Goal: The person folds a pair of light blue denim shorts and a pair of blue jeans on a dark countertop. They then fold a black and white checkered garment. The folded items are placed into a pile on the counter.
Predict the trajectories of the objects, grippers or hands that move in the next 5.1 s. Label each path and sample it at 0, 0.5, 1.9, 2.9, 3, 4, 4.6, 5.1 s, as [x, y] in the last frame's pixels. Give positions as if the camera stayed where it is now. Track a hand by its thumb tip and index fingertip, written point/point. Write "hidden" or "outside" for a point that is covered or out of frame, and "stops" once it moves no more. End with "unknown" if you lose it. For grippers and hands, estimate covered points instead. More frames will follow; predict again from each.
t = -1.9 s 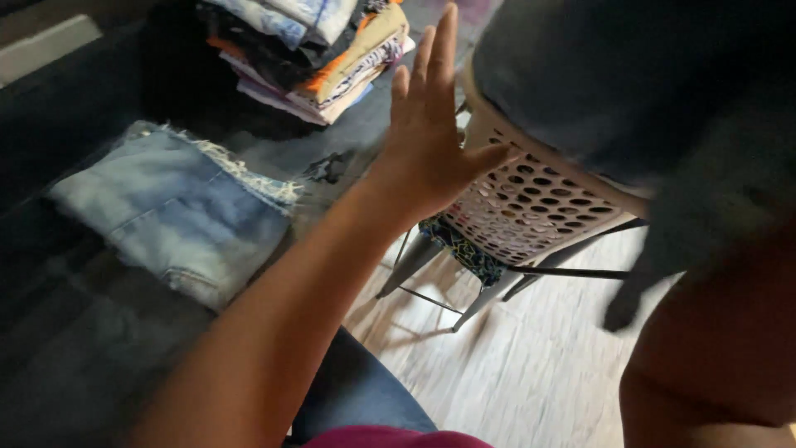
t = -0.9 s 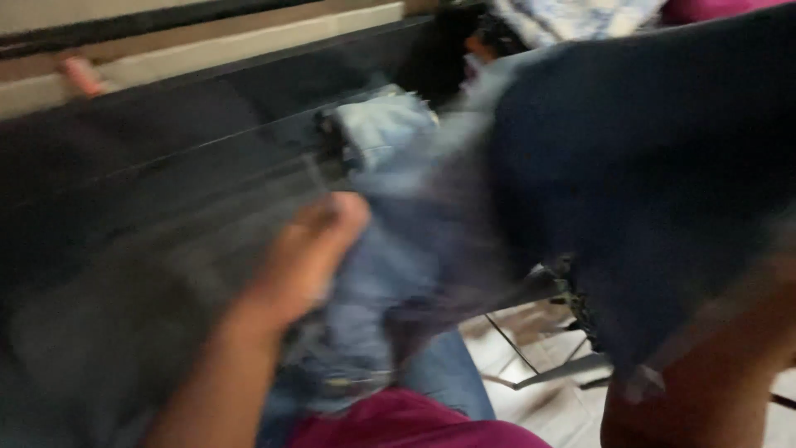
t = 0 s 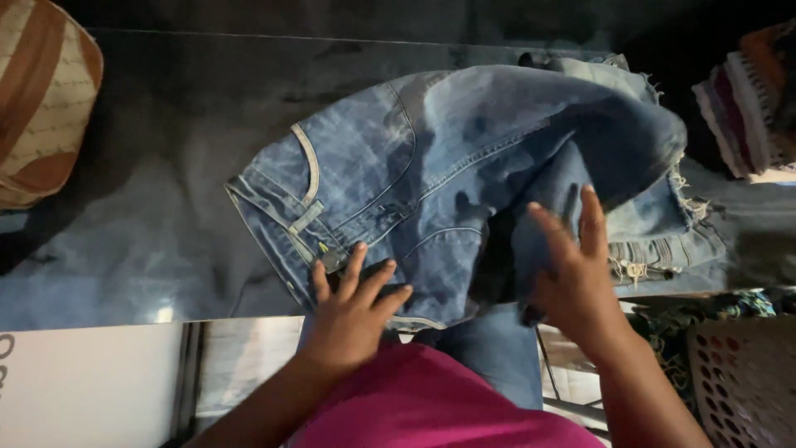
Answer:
blue denim garment with pale pocket trim: [448, 193] [419, 190] [495, 12] [398, 204] [397, 203] [404, 244] [375, 228] [380, 229]
folded frayed light blue denim shorts: [647, 212] [647, 212] [647, 212] [647, 212] [647, 212] [647, 212] [647, 212] [636, 143]
left hand: [384, 314]/[408, 290] [261, 259]/[242, 210] [111, 7]/outside [366, 152]/[345, 117] [377, 142]/[356, 111] [451, 140]/[433, 118] [516, 185]/[491, 153] [498, 204]/[513, 196]
right hand: [552, 279]/[534, 211] [615, 258]/[630, 222] [791, 91]/outside [437, 186]/[433, 157] [426, 197]/[427, 162] [426, 215]/[439, 198] [455, 269]/[453, 270] [534, 156]/[548, 114]

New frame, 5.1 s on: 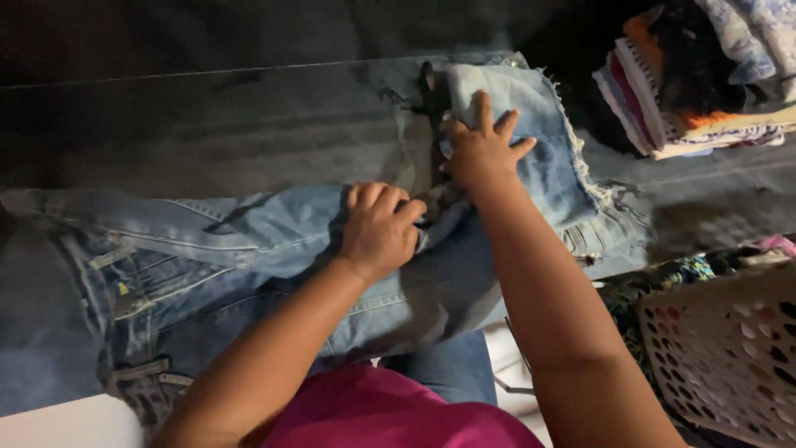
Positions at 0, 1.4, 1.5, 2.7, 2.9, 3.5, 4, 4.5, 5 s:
blue denim garment with pale pocket trim: [286, 268] [287, 267] [285, 269] [340, 239] [348, 228] [331, 224] [323, 215] [315, 225] [351, 249]
folded frayed light blue denim shorts: [529, 143] [605, 169] stops
left hand: [407, 222]/[419, 212] [413, 261]/[408, 198] [400, 284]/[408, 234] [402, 211]/[398, 174] [380, 173]/[371, 143] [362, 127]/[357, 120] [376, 218]/[366, 216] [427, 237]/[358, 160] [372, 137]/[381, 97]
right hand: [440, 167]/[447, 124] [470, 219]/[462, 225] [447, 256]/[447, 231] [406, 205]/[407, 176] [424, 169]/[423, 144] [463, 129]/[475, 123] [479, 234]/[481, 228] [472, 183]/[477, 158] [506, 191]/[501, 180]

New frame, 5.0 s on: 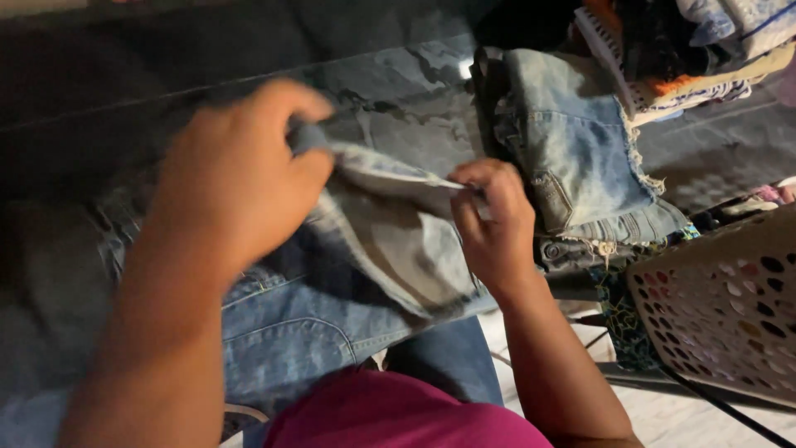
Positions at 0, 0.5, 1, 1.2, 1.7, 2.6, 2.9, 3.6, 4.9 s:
blue denim garment with pale pocket trim: [311, 274] [324, 244] [308, 240] [297, 249] [304, 228] [316, 227] [318, 243] stops
left hand: [313, 158]/[319, 113] [330, 121]/[304, 64] [369, 254]/[360, 218] [369, 261]/[367, 227] [367, 258]/[368, 223] [360, 172]/[352, 142] [331, 162]/[323, 134] [231, 211]/[214, 181] [164, 242]/[112, 256]
right hand: [465, 191]/[458, 182] [533, 154]/[536, 136] [460, 140]/[464, 134] [434, 131]/[454, 124] [441, 68]/[449, 46] [334, 145]/[319, 121] [376, 125]/[367, 95] [389, 114]/[386, 93] [440, 149]/[480, 128]

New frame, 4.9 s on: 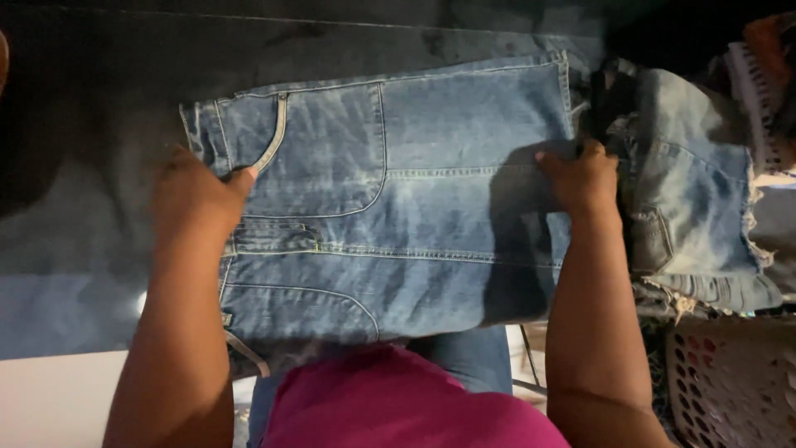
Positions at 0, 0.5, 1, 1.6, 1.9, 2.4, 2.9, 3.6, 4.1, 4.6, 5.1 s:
blue denim garment with pale pocket trim: [392, 212] [400, 174] [425, 29] [380, 177] [369, 180] [369, 181] [378, 185] [380, 200] [389, 205] [375, 225] [368, 230]
left hand: [251, 170]/[198, 169] [192, 114]/[181, 56] [57, 114]/[97, 108] [213, 225]/[142, 203] [393, 229]/[400, 187] [462, 242]/[472, 203] [459, 241]/[457, 200] [442, 131]/[420, 91] [461, 117]/[458, 100] [469, 222]/[470, 189] [447, 199]/[464, 178]
right hand: [542, 154]/[588, 144] [666, 82]/[677, 78] [646, 124]/[645, 137] [583, 250]/[577, 181] [573, 196]/[577, 194] [569, 176]/[577, 174] [443, 206]/[438, 176] [480, 221]/[493, 186] [481, 220]/[495, 185] [537, 197]/[526, 179] [580, 148]/[616, 127]

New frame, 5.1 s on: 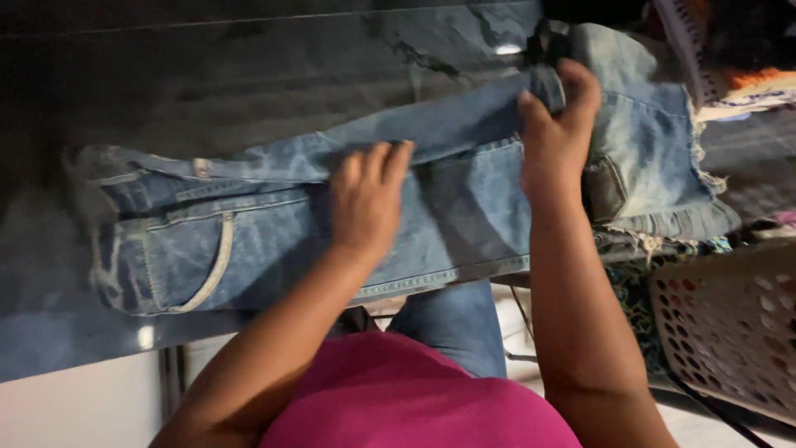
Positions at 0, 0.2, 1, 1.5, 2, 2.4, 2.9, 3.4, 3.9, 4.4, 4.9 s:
blue denim garment with pale pocket trim: [323, 218] [316, 218] [322, 214] [332, 228] [334, 219] [353, 221] [345, 229] [341, 226] [331, 221] [335, 218] [355, 220]
left hand: [396, 173]/[408, 149] [383, 170]/[391, 163] [397, 186]/[404, 181] [399, 246]/[410, 234] [402, 240]/[409, 226] [340, 248]/[343, 228] [197, 254]/[208, 231] [77, 244]/[89, 244] [104, 213]/[78, 172] [107, 234]/[78, 204] [357, 243]/[331, 186]
right hand: [520, 103]/[550, 75] [518, 140]/[540, 123] [515, 187]/[484, 148] [516, 210]/[468, 175] [451, 174]/[445, 143] [454, 167]/[461, 131] [340, 253]/[323, 219] [358, 246]/[329, 219] [348, 248]/[326, 217] [442, 234]/[426, 207] [453, 219]/[413, 190]

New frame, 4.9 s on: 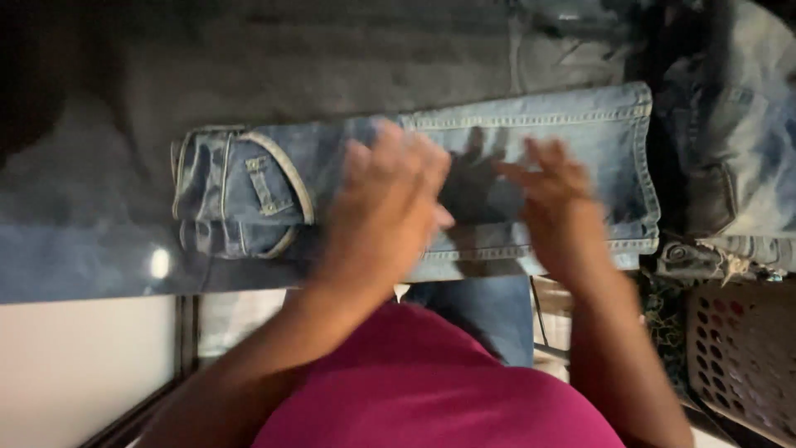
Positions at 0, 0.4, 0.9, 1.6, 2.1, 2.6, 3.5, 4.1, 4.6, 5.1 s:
blue denim garment with pale pocket trim: [435, 187] [413, 185] [419, 189] [289, 197] [333, 171] [407, 203] [402, 198] [428, 226] [649, 226] outside
left hand: [438, 212]/[424, 145] [471, 260]/[456, 179] [452, 242]/[445, 181] [286, 167]/[332, 157] [260, 142]/[333, 138] [365, 207]/[325, 139] [377, 168]/[352, 106] [375, 187]/[351, 175] [597, 162]/[561, 144] outside
right hand: [538, 203]/[503, 164] [568, 164]/[613, 127] [608, 215]/[632, 224] [346, 212]/[321, 163] [432, 198]/[487, 138] [516, 239]/[539, 186] [404, 235]/[403, 185] [517, 251]/[530, 224] [773, 277]/outside outside

